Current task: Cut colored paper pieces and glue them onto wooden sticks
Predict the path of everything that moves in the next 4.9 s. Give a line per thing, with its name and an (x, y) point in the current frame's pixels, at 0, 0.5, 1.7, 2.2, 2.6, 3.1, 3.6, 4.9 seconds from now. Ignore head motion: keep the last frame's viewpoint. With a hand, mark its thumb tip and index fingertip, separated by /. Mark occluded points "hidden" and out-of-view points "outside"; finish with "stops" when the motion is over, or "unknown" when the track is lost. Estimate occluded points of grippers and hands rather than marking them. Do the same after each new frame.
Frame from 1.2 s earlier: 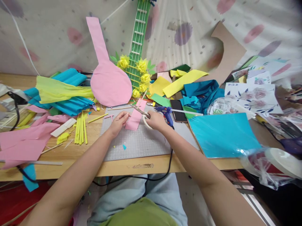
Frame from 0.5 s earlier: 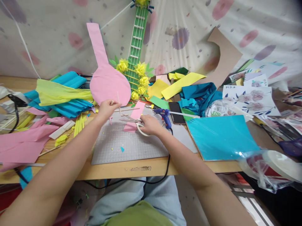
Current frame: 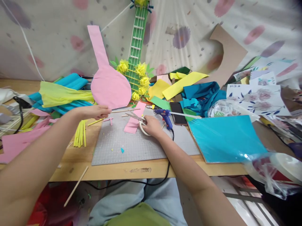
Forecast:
white-handled scissors: (141, 122) (140, 122) (142, 122) (150, 120) stops
left hand: (113, 113)/(106, 115) (129, 120)/(127, 117) (129, 119)/(128, 117) (116, 112)/(116, 116) (119, 115)/(120, 116) (121, 114)/(122, 120) (128, 130)/(124, 122) (127, 119)/(127, 113)
right hand: (141, 124)/(144, 122) (138, 125)/(143, 124) (139, 124)/(144, 126) (151, 124)/(155, 124) (152, 124)/(155, 124) (140, 126)/(138, 124) (134, 118)/(129, 110) (166, 123)/(176, 127)

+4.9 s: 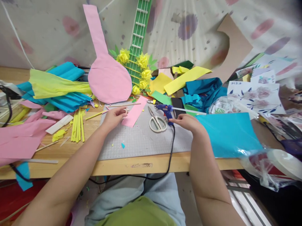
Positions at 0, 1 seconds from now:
blue glue gun: (167, 112) (152, 114)
right hand: (168, 119)/(177, 123) (149, 119)/(151, 122)

